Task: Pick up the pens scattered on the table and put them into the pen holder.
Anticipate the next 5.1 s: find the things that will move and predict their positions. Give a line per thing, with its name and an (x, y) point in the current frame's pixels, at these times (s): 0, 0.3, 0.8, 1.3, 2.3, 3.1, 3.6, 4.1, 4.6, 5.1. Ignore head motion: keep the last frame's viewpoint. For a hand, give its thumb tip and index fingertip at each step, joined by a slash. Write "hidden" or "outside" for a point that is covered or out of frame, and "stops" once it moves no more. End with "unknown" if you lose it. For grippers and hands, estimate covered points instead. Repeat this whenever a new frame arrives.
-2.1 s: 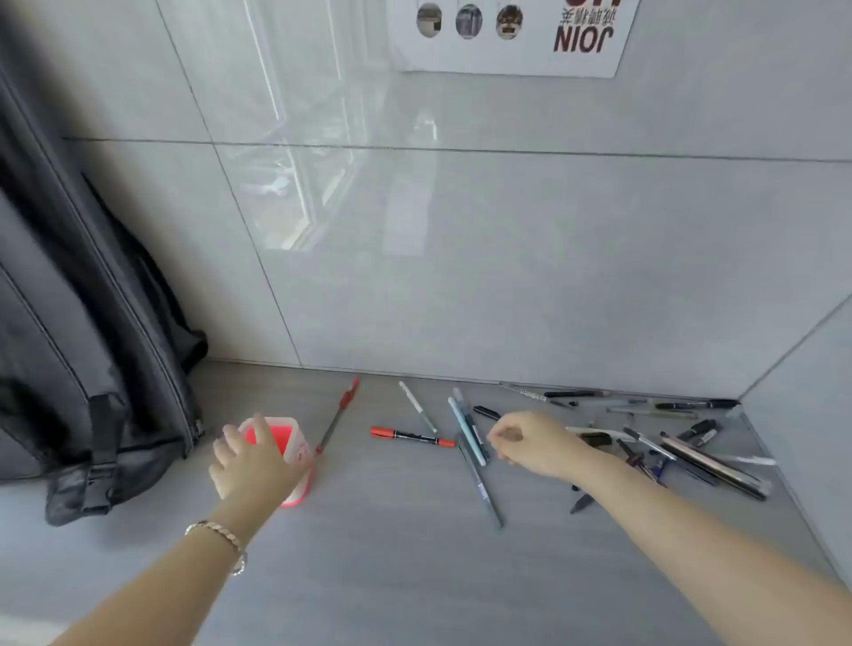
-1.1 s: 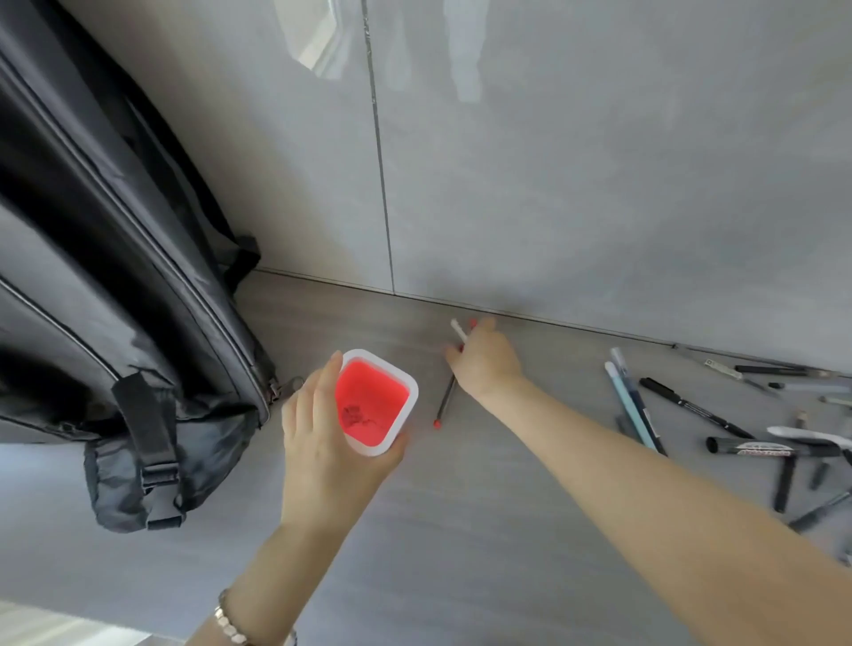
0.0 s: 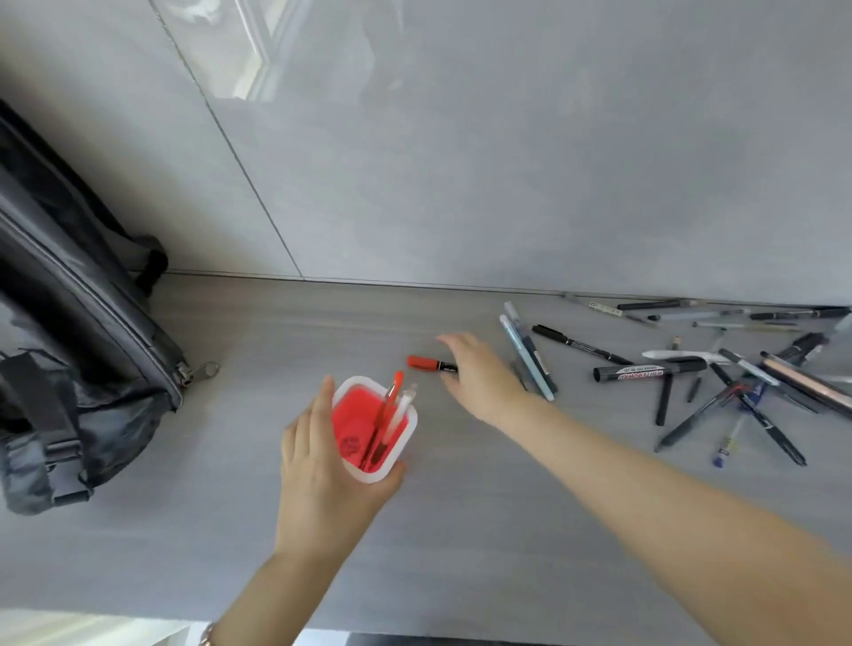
white and pink pen holder: (370, 429) (399, 446) (451, 454) (498, 433) (458, 439) (662, 442) outside (847, 435) (791, 472) (643, 489)
white pen with green grip: (397, 417) (430, 434) (484, 450) hidden hidden hidden hidden hidden hidden hidden
red gel pen: (383, 417) (411, 436) (463, 444) (461, 435) (457, 419) (659, 371) outside outside (815, 403) hidden
orange-capped marker: (434, 365) (466, 391) (539, 389) (543, 404) (472, 429) (662, 420) outside outside (809, 451) (647, 465)
slim gray pen: (522, 377) (522, 377) (557, 457) (522, 391) (433, 411) hidden hidden hidden hidden hidden
light blue pen: (526, 357) (526, 357) (526, 357) (526, 357) (622, 371) (668, 418) outside outside (826, 446) (649, 461)
dark pen with frosted cap: (531, 346) (531, 346) (531, 346) (531, 346) (623, 339) (637, 384) outside (837, 383) (782, 418) hidden
thick black marker: (648, 370) (648, 370) (648, 370) (648, 370) (648, 370) (648, 370) (663, 369) (564, 314) (521, 328) (596, 397)
thin black twin-tip marker: (582, 346) (582, 346) (582, 346) (582, 346) (582, 346) (582, 346) (582, 346) (601, 348) (610, 334) (676, 417)
left hand: (407, 464)/(332, 378) (441, 483)/(363, 394) (490, 485)/(417, 395) (549, 461)/(479, 381) (498, 470)/(424, 384) (710, 488)/(637, 361) (661, 378)/(654, 349) (570, 330)/(562, 314) (581, 339)/(578, 336) (667, 391)/(672, 377)
right hand: (452, 369)/(440, 340) (485, 409)/(479, 391) (537, 411)/(541, 399) (508, 413)/(524, 382) (598, 347)/(599, 375) (610, 491)/(674, 391) outside (788, 467)/outside (750, 519)/(842, 445) (621, 533)/(647, 444)

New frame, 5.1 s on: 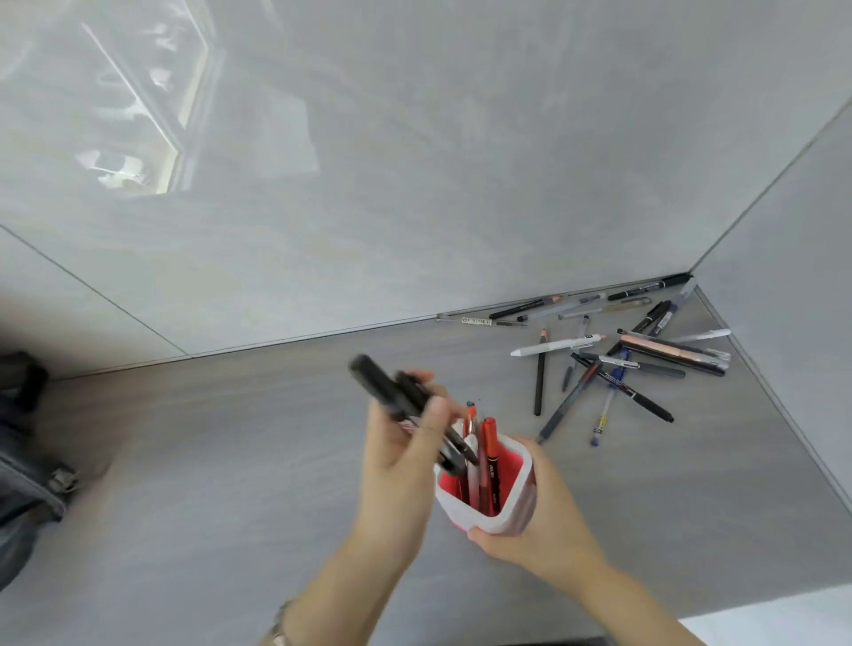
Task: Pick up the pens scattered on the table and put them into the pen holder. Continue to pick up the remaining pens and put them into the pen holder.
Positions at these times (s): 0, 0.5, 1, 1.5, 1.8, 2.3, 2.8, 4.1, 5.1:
white and pink pen holder: (487, 486) (506, 485) (637, 394) (667, 382) (668, 401) (548, 443) (510, 481) (493, 477) (418, 443)
orange-capped marker: (493, 462) (512, 456) (659, 370) (689, 364) (693, 381) (567, 415) (517, 442) (521, 451) (435, 414)
light blue pen: (471, 459) (496, 456) (636, 362) (667, 354) (670, 370) (545, 414) (493, 445) (502, 454) (416, 415)
thick black marker: (405, 413) (459, 462) (600, 373) (630, 361) (631, 377) (511, 427) (461, 460) (445, 461) hidden
thin black twin-tip marker: (438, 418) (478, 437) (620, 349) (651, 345) (652, 359) (525, 403) (468, 435) hidden hidden
clear pen with printed label: (482, 321) (482, 321) (486, 322) (507, 332) (488, 334) (430, 340) (446, 404) (457, 474) hidden
white retractable pen: (555, 345) (555, 345) (555, 345) (555, 345) (565, 345) (432, 328) (474, 425) (479, 466) (409, 433)
black pencil: (541, 373) (541, 373) (541, 373) (541, 373) (541, 373) (541, 373) (541, 373) (541, 373) (524, 360)
dark pen with red accent: (568, 401) (568, 401) (568, 401) (568, 401) (568, 401) (568, 401) (568, 401) (568, 401) (530, 395)
left hand: (443, 396)/(432, 384) (482, 446)/(482, 399) (470, 321)/(476, 301) (492, 337)/(488, 334) (540, 348)/(532, 334) (482, 355)/(483, 351) (458, 455)/(464, 413) (528, 528)/(448, 371) (444, 471)/(386, 389)
right hand: (469, 535)/(483, 443) (478, 528)/(499, 439) (599, 438)/(648, 357) (625, 433)/(681, 352) (627, 453)/(686, 368) (526, 496)/(552, 405) (483, 523)/(503, 435) (472, 535)/(496, 435) (519, 382)/(542, 362)

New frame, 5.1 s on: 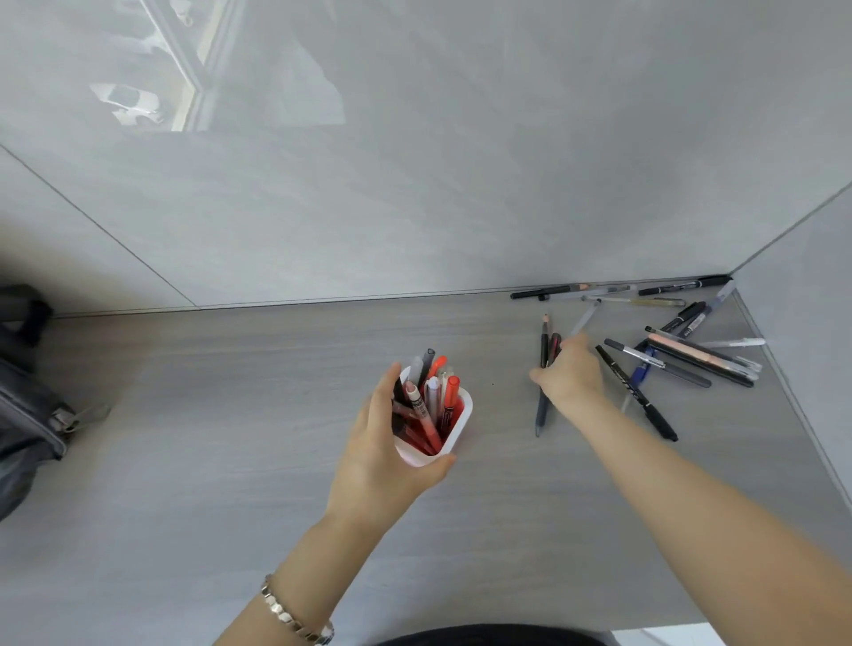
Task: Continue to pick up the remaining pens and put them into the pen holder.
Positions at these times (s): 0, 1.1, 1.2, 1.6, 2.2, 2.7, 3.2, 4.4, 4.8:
white and pink pen holder: (431, 425) (422, 430) (423, 432) (432, 427) (434, 429) (434, 426) (423, 433) (470, 389) (470, 390)
orange-capped marker: (451, 397) hidden hidden (460, 391) (462, 389) (461, 389) hidden (499, 355) (499, 355)
black pencil: (545, 349) hidden hidden (443, 403) (444, 408) hidden hidden hidden hidden
dark pen with red accent: (547, 386) hidden hidden (454, 412) (458, 412) (454, 411) hidden hidden hidden
blue gel pen: (636, 380) (636, 380) (636, 380) (611, 376) (560, 369) (414, 410) (412, 407) (457, 379) (456, 377)
thin black twin-tip marker: (639, 396) (639, 396) (639, 396) (616, 395) (569, 393) (499, 393) hidden hidden hidden
gray and silver pen: (658, 364) (658, 364) (658, 364) (658, 364) (658, 364) (658, 364) (658, 364) (633, 373) (627, 357)
left hand: (456, 457)/(403, 366) (460, 465)/(404, 366) (463, 461)/(404, 364) (458, 458)/(402, 365) (460, 460)/(403, 365) (461, 457)/(402, 366) (462, 462)/(406, 373) (499, 412)/(440, 332) (496, 415)/(438, 333)
right hand: (537, 371)/(563, 353) (433, 384)/(429, 351) (441, 374)/(435, 350) (582, 372)/(588, 351) (541, 393)/(543, 391) (507, 403)/(489, 398) (418, 385)/(407, 361) (650, 388)/(645, 383) (621, 374)/(616, 345)

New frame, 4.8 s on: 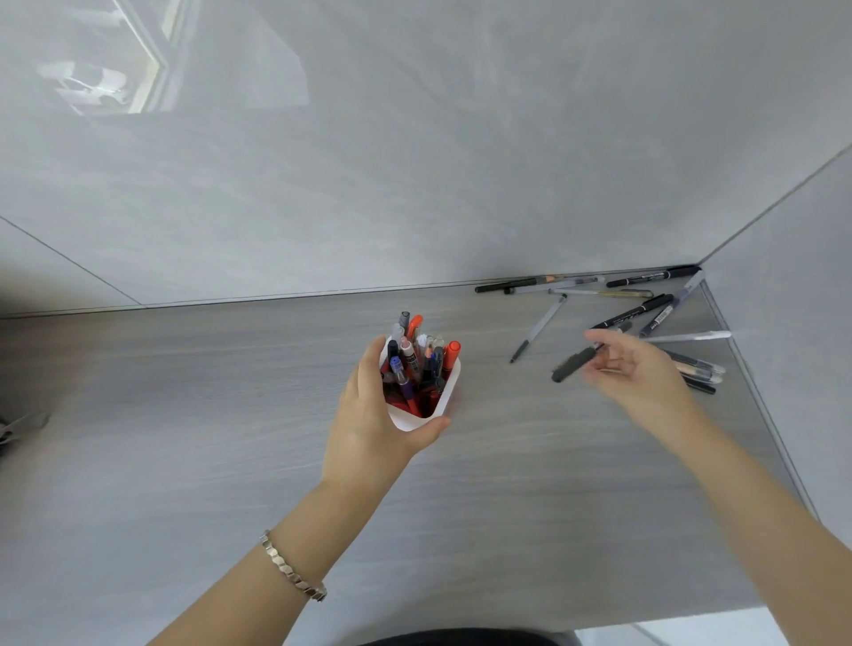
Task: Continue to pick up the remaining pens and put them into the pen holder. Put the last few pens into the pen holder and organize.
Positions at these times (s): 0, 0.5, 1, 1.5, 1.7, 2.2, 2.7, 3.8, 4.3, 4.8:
gray and silver pen: (587, 356) (561, 339) (519, 310) (420, 361) hidden hidden hidden hidden hidden hidden
clear pen with gray grip: (538, 329) (531, 338) (543, 289) (436, 330) hidden hidden hidden hidden hidden hidden
black pen with copper band: (515, 282) (515, 282) (515, 282) (515, 282) (515, 282) (515, 282) (514, 298) (428, 405) stops
translucent pen with black tip: (549, 286) (549, 286) (549, 286) (549, 286) (549, 286) (549, 286) (527, 302) (434, 387) (449, 383) (499, 392)
right hand: (581, 373)/(577, 342) (536, 312)/(552, 336) (536, 288)/(519, 285) (416, 348)/(433, 297) (426, 360)/(416, 355) (471, 319)/(458, 321) (533, 301)/(533, 286) (447, 378)/(465, 391) (475, 400)/(451, 394) (533, 403)/(490, 404)

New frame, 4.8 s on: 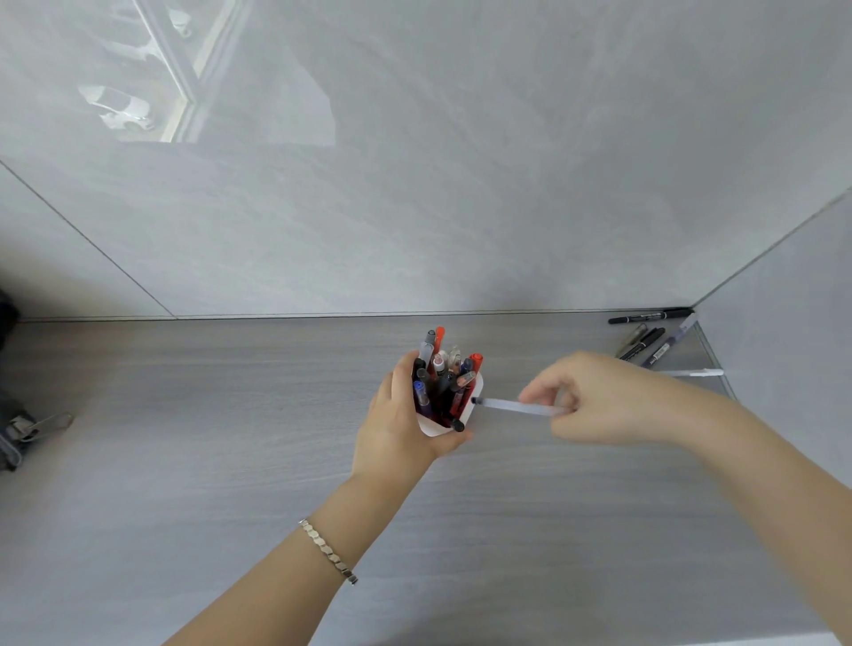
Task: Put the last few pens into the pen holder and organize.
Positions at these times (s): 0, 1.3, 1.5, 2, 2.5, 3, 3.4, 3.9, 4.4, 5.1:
white and pink pen holder: (447, 404) (531, 422) (570, 422) (574, 429) (574, 429) (574, 429) (558, 423) (570, 421) (568, 422) (570, 432)
orange-capped marker: (474, 364) (554, 362) (591, 361) (596, 363) (596, 363) (596, 363) (595, 364) (601, 364) (595, 365) (593, 364)
blue gel pen: (422, 394) (539, 429) (583, 428) (580, 425) (577, 422) (574, 418) (580, 430) stops
black pen with copper band: (451, 420) (578, 426) (622, 423) hidden hidden hidden hidden hidden hidden hidden
pink and black pen pair: (667, 397) (667, 397) (673, 399) (682, 443) (787, 435) (650, 417) (631, 420) (640, 413) (635, 420) hidden
pair of clear gel pens: (692, 373) (692, 373) (692, 373) (692, 373) (692, 373) (692, 373) (692, 373) (654, 383) (707, 384) (637, 401)
left hand: (470, 433)/(422, 353) (563, 453)/(539, 363) (604, 453)/(578, 363) (644, 437)/(627, 339) (613, 387)/(607, 379) (620, 460)/(594, 347) (596, 450)/(580, 353) (587, 449)/(592, 353) (603, 447)/(577, 344) (601, 447)/(569, 345)
right hand: (552, 418)/(512, 418) (685, 433)/(694, 410) (669, 436)/(681, 417) (670, 513)/(686, 494) (735, 436)/(725, 457) (625, 378)/(618, 371) (607, 419)/(623, 362) (684, 408)/(691, 393) (728, 407)/(738, 442) (642, 353)/(618, 352)

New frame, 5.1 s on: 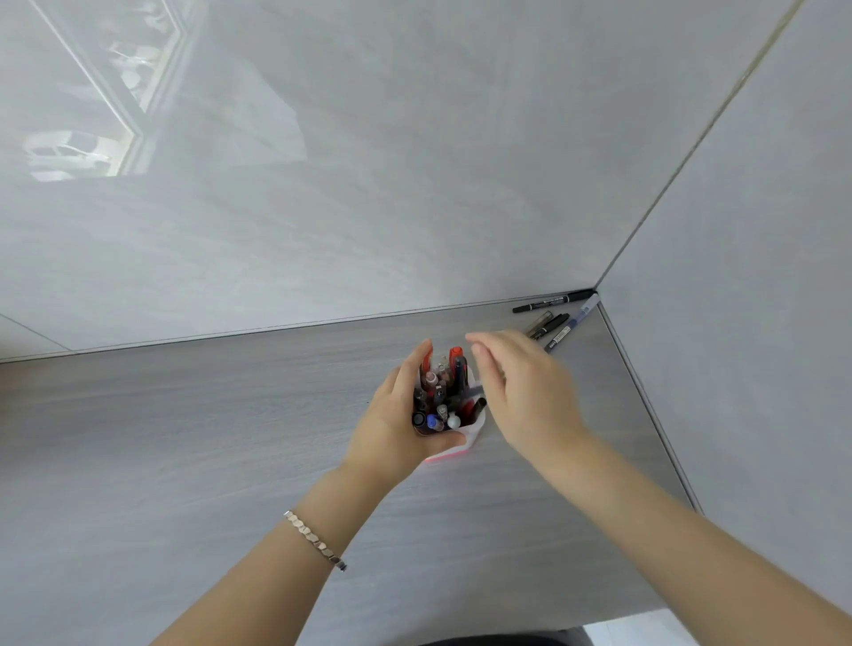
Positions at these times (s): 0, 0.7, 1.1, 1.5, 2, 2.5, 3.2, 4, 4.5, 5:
blue gel pen: (434, 422) (437, 420) (438, 413) (439, 413) (435, 396) (435, 396) hidden hidden hidden hidden
pair of clear gel pens: (474, 386) (466, 384) (466, 378) (466, 378) (465, 372) (465, 372) hidden hidden hidden hidden
thin black twin-tip marker: (547, 328) (547, 328) (547, 328) (530, 324) (560, 373) (519, 396) hidden hidden hidden hidden
navy pen with frosted cap: (571, 324) (571, 324) (571, 331) (572, 334) (571, 360) (553, 384) (596, 386) (496, 389) (482, 406) (482, 406)
left hand: (465, 436)/(429, 338) (467, 436)/(432, 339) (465, 435)/(439, 347) (467, 434)/(441, 345) (467, 407)/(438, 340) (470, 397)/(455, 351) (487, 389)/(469, 340) (475, 380)/(470, 349) (465, 368)/(464, 341) (452, 363)/(463, 346)
right hand: (477, 338)/(469, 340) (461, 331)/(439, 327) (547, 320)/(568, 324) (541, 308)/(561, 335) (553, 358)/(563, 367) (505, 398)/(519, 399) (576, 380)/(580, 344) (488, 373)/(503, 342) (485, 389)/(484, 381) (538, 299)/(562, 299)

